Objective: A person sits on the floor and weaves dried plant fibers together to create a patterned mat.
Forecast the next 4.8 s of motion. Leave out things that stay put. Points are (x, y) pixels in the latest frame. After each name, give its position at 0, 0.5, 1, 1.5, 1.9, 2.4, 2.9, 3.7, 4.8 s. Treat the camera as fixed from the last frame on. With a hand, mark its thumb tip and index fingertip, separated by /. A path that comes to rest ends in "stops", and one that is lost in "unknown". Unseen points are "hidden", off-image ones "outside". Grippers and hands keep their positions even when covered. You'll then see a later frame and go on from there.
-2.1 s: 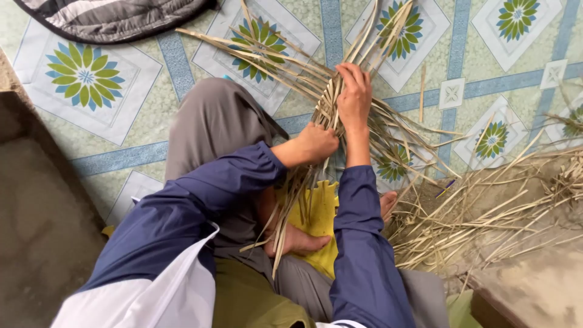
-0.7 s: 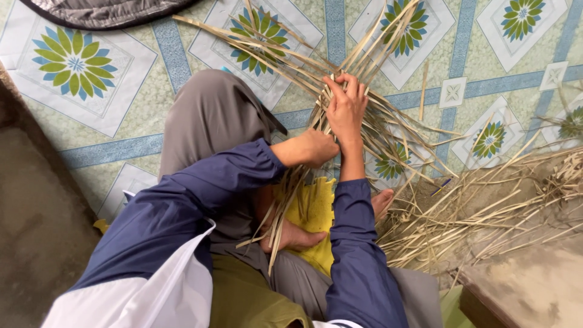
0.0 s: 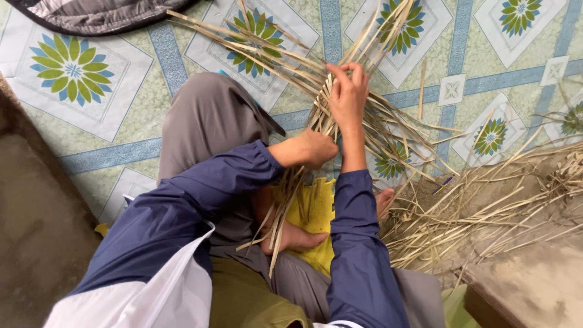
partly woven dried fiber mat: (334, 98) (340, 97) (342, 97) (344, 95) (350, 96) (371, 99) (351, 102) (354, 100) (349, 101)
left hand: (318, 157)/(322, 157) (318, 71)/(337, 61) (318, 83)/(307, 92) (282, 83)/(312, 18) (288, 64)/(292, 50) (289, 56)/(280, 73) (295, 172)/(289, 166) (331, 125)/(371, 87) (343, 120)/(384, 88)
right hand: (337, 83)/(328, 67) (376, 101)/(373, 91) (379, 100)/(386, 81) (367, 128)/(378, 132) (309, 146)/(351, 129) (358, 150)/(375, 127) (379, 139)/(390, 112) (383, 111)/(375, 103) (357, 105)/(357, 98)

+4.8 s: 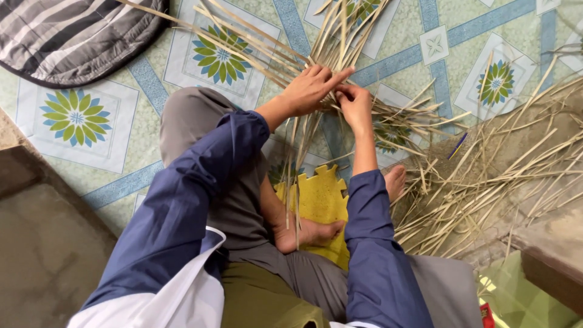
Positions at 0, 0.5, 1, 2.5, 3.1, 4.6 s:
left hand: (322, 108)/(350, 67) (321, 109)/(327, 89) (325, 108)/(339, 86) (320, 112)/(338, 80) (317, 113)/(333, 80) (330, 96)/(332, 91)
right hand: (335, 91)/(334, 84) (347, 95)/(341, 89) (342, 96)/(339, 87) (340, 81)/(341, 75) (347, 55)/(353, 45) (352, 82)/(351, 84)

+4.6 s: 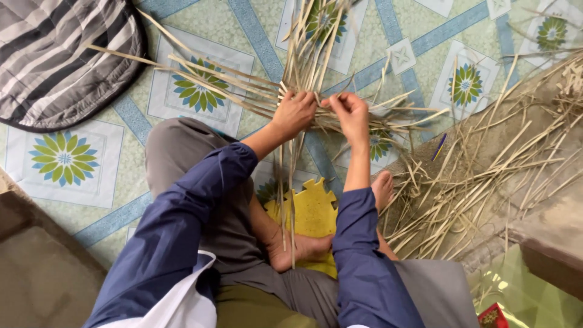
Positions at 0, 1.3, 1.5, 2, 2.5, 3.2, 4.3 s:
partly woven dried fiber mat: (305, 104) (302, 97) (301, 96) (301, 100) (300, 96) (297, 95) (290, 95)
left hand: (312, 111)/(313, 106) (312, 110)/(307, 103) (311, 111)/(308, 106) (311, 112)/(311, 106) (308, 111)/(310, 102) (287, 126)/(306, 120) (287, 41)/(285, 63)
right hand: (328, 96)/(328, 97) (319, 50)/(316, 54) (313, 46)/(313, 50) (316, 96)/(307, 94) (321, 80)/(314, 65) (292, 89)/(299, 79) (294, 93)/(284, 90)

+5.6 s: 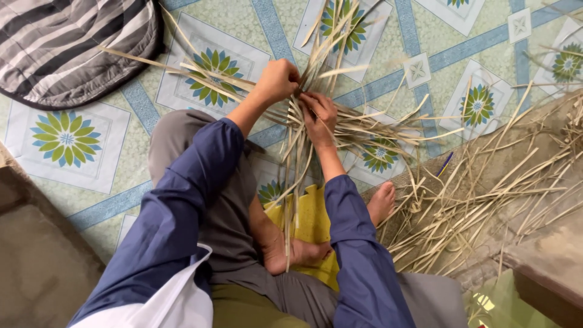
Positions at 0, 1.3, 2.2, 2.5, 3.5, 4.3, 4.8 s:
left hand: (297, 86)/(300, 85) (308, 95)/(311, 95) (313, 96)/(314, 93) (313, 99)/(310, 94) (318, 126)/(332, 105) (290, 98)/(288, 95) (288, 96)/(288, 95)
right hand: (299, 99)/(300, 95) (314, 97)/(324, 96) (311, 106)/(315, 106) (309, 116)/(310, 117) (348, 142)/(354, 135) (302, 119)/(323, 112) (305, 119)/(325, 111)

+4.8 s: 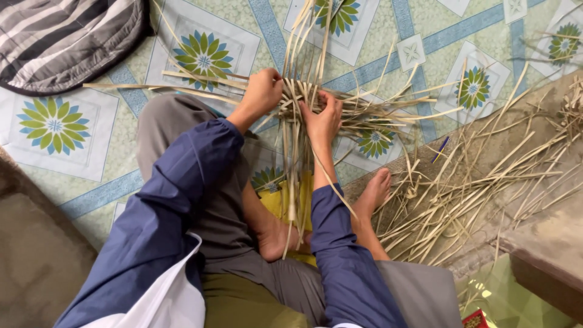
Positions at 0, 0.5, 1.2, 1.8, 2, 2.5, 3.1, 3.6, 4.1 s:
partly woven dried fiber mat: (298, 98) (300, 99) (298, 98) (297, 99) (305, 114) (317, 113) stops
single long dried fiber strip: hidden hidden hidden hidden hidden hidden hidden (446, 175) outside
left hand: (281, 79)/(281, 79) (302, 110)/(310, 98) (299, 114)/(315, 98) (302, 116)/(313, 105) (292, 130)/(310, 109) (231, 133)/(234, 117) (218, 121)/(215, 113) (208, 120)/(203, 116) (234, 117)/(231, 110)
right hand: (300, 103)/(320, 94) (306, 113)/(322, 105) (304, 120)/(320, 111) (317, 118)/(333, 101) (429, 122)/(441, 111) (371, 247)/(374, 227) (413, 218)/(414, 214) (439, 168)/(438, 167) outside

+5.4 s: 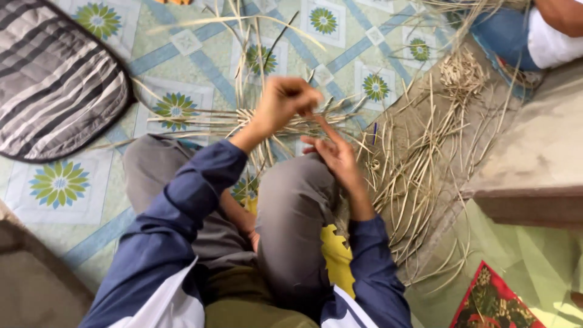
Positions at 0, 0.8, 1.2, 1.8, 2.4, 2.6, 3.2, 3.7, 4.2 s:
single long dried fiber strip: (251, 18) (322, 129) (317, 140) (343, 123) (297, 113) (295, 117) (299, 126) (307, 133) (381, 160)
left hand: (324, 95)/(318, 100) (211, 109)/(193, 121) (207, 145)/(180, 144) (212, 104)/(207, 102) (296, 104)/(290, 110) (296, 109)/(298, 109) (290, 125)/(285, 121) (269, 108)/(262, 105) (129, 66)/(146, 76)
right hand: (316, 142)/(318, 116) (433, 140)/(432, 137) (446, 145)/(445, 142) (382, 118)/(380, 116) (308, 116)/(302, 115) (299, 117)/(293, 122) (296, 124)/(298, 127) (329, 125)/(329, 132) (422, 135)/(420, 137)

